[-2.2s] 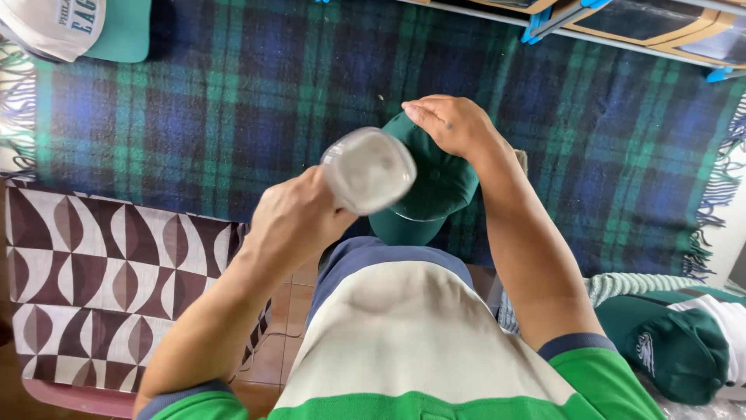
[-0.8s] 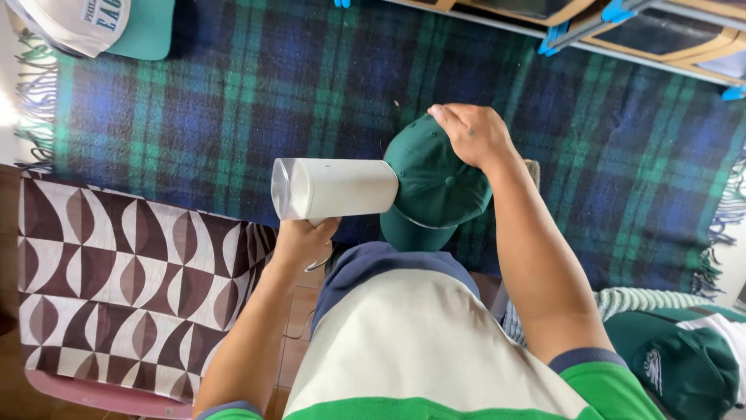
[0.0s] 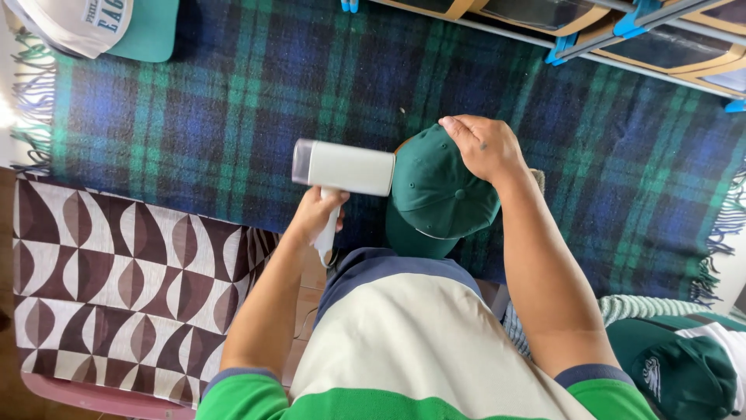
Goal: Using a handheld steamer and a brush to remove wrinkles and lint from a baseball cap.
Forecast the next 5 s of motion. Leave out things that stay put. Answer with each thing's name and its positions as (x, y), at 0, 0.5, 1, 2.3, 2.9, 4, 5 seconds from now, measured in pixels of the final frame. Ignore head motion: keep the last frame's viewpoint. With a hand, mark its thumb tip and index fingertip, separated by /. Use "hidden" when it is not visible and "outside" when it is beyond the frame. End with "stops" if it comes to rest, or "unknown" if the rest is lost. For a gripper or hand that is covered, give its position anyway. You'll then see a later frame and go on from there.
white handheld garment steamer: (343, 169) (340, 175) (383, 163) (350, 135) (353, 160) (493, 148) (359, 119)
left hand: (348, 192)/(342, 193) (345, 199)/(338, 201) (369, 198)/(342, 185) (347, 165)/(343, 163) (345, 196)/(332, 198) (438, 179)/(433, 145) (349, 144)/(340, 146)
right hand: (447, 117)/(442, 125) (446, 117)/(443, 123) (448, 117)/(444, 125) (449, 113)/(441, 127) (482, 152)/(478, 132) (487, 160)/(472, 160) (492, 146)/(478, 136)

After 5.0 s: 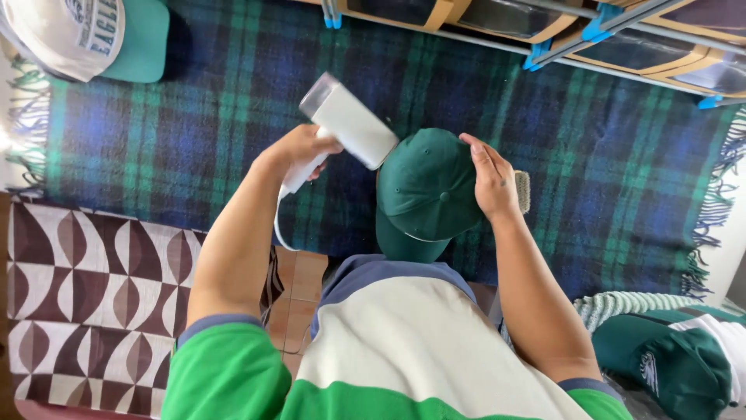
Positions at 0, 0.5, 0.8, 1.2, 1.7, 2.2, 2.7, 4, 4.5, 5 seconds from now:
white handheld garment steamer: (346, 123) (371, 216) (594, 221) (540, 214) (505, 154) (500, 153) (512, 175) (503, 169) (521, 108) (542, 182)
left hand: (338, 147)/(329, 150) (399, 260)/(384, 228) (503, 258)/(491, 214) (443, 147)/(452, 128) (429, 123)/(442, 130) (428, 123)/(434, 129) (426, 122)/(432, 127) (450, 205)/(413, 157) stops
right hand: (476, 142)/(462, 133) (391, 299)/(394, 266) (561, 301)/(566, 265) (555, 271)/(550, 239) (516, 210)/(519, 178) (516, 204)/(529, 169) (530, 224)/(548, 191) (510, 216)/(532, 193) (543, 129)/(533, 134) (533, 222)/(540, 238)

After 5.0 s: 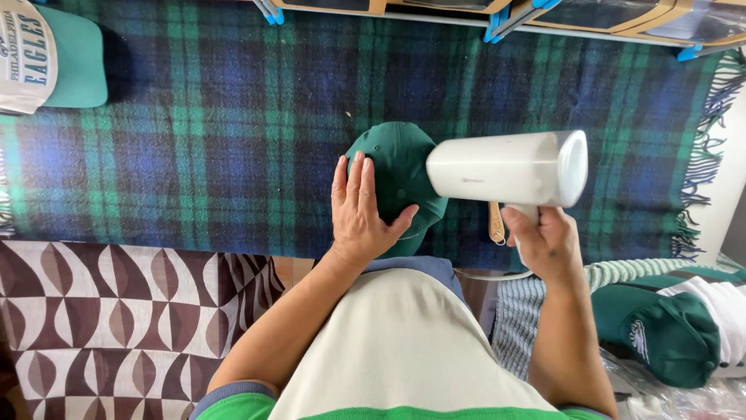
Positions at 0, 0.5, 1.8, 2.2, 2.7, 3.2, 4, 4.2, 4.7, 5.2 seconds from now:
white handheld garment steamer: (508, 169) (472, 150) (495, 181) (504, 192) (502, 179) (473, 235) (480, 240) (478, 232) (483, 262) (496, 237)
left hand: (419, 203)/(368, 158) (416, 202)/(387, 158) (415, 199)/(408, 157) (417, 199)/(408, 158) (428, 146)/(425, 132) (433, 138)/(432, 133) (435, 140)/(432, 135) (435, 139)/(431, 134) (435, 133)/(431, 133) (433, 133)/(430, 133)
right hand: (502, 213)/(512, 227) (474, 196)/(489, 169) (502, 202)/(490, 206) (515, 224)/(512, 212) (506, 204)/(498, 205) (461, 277)/(481, 268) (470, 282)/(493, 273) (470, 278)/(492, 266) (464, 288)/(458, 293) (487, 264)/(488, 250)

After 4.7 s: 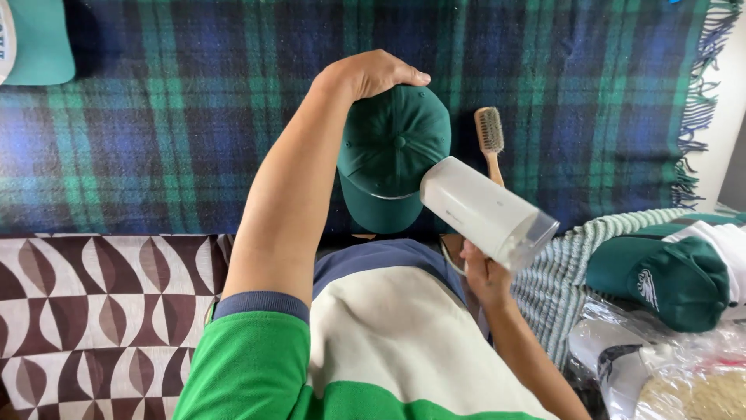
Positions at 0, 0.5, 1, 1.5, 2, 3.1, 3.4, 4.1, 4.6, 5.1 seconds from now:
white handheld garment steamer: (486, 215) (498, 189) (485, 114) (468, 100) (486, 33) (254, 77) (327, 108) (406, 82) (455, 82) (388, 85)
left hand: (428, 74)/(423, 81) (426, 74)/(423, 80) (421, 72)/(425, 81) (425, 72)/(417, 77) (415, 66)/(405, 85) (313, 152)/(298, 118) (301, 157)/(302, 133) (351, 125)/(349, 82) (382, 110)/(382, 87) (332, 117)/(322, 93)
right hand: (469, 242)/(463, 250) (490, 216)/(490, 205) (479, 168)/(501, 154) (464, 150)/(489, 141) (500, 71)/(504, 70) (275, 218)/(284, 157) (385, 148)/(430, 93) (384, 163)/(446, 104) (399, 165)/(447, 109) (395, 169)/(449, 106)

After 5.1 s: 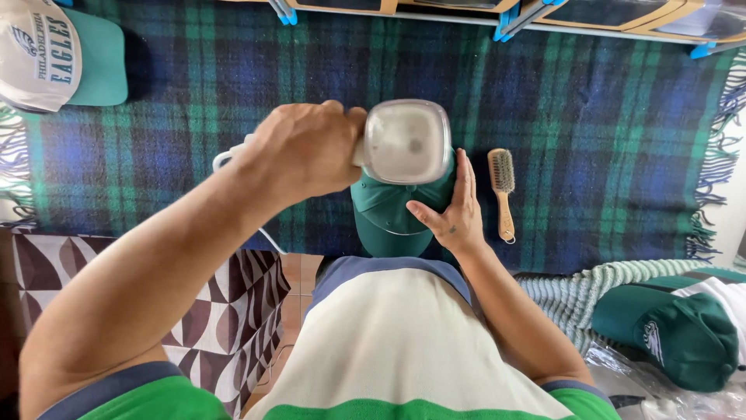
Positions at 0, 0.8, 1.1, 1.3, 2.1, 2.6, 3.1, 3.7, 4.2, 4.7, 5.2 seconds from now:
white handheld garment steamer: (404, 144) (412, 58) (438, 75) (416, 56) (432, 107) (328, 257) (376, 250) (342, 265) (348, 270) (354, 268) (380, 239)
left hand: (352, 169)/(345, 146) (381, 86)/(368, 73) (389, 110)/(378, 100) (382, 77)/(372, 69) (372, 152)/(375, 111) (327, 266)/(309, 248) (341, 272)/(337, 269) (352, 274)/(338, 244) (359, 269)/(340, 239) (370, 259)/(348, 233) (357, 268)/(344, 255)
right hand: (407, 208)/(463, 153) (413, 206)/(462, 154) (412, 207)/(462, 155) (414, 205)/(462, 154) (444, 123)/(441, 107) (399, 140)/(395, 120) stops

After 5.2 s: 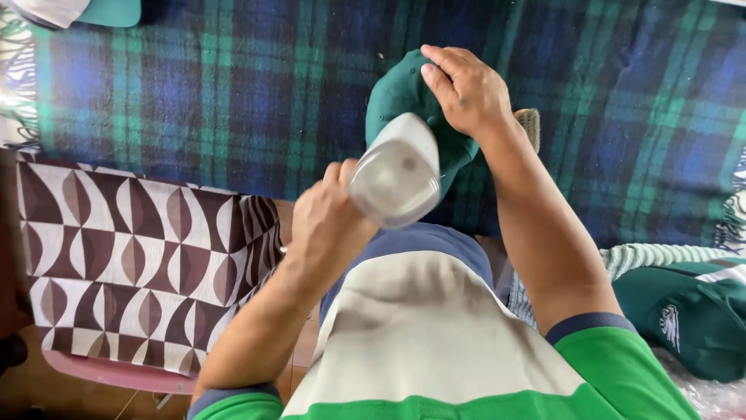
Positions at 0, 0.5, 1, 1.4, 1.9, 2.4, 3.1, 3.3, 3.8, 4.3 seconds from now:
white handheld garment steamer: (396, 174) (384, 171) (361, 210) (323, 83) (292, 162) (494, 177) (487, 175) (478, 220) (478, 175) (461, 227)
left hand: (369, 204)/(357, 187) (366, 213)/(355, 179) (374, 228)/(356, 200) (328, 136)/(321, 134) (327, 182)/(318, 180) (440, 196)/(445, 185) (445, 68)/(447, 51) (445, 64)/(447, 48) stops
right hand: (428, 69)/(425, 48) (430, 71)/(426, 48) (431, 70)/(427, 48) (431, 68)/(428, 49) (440, 122)/(444, 125) (477, 235)/(485, 204) (462, 221)/(496, 200) (459, 250)/(487, 240) (463, 219)/(478, 210) (466, 229)/(494, 204)

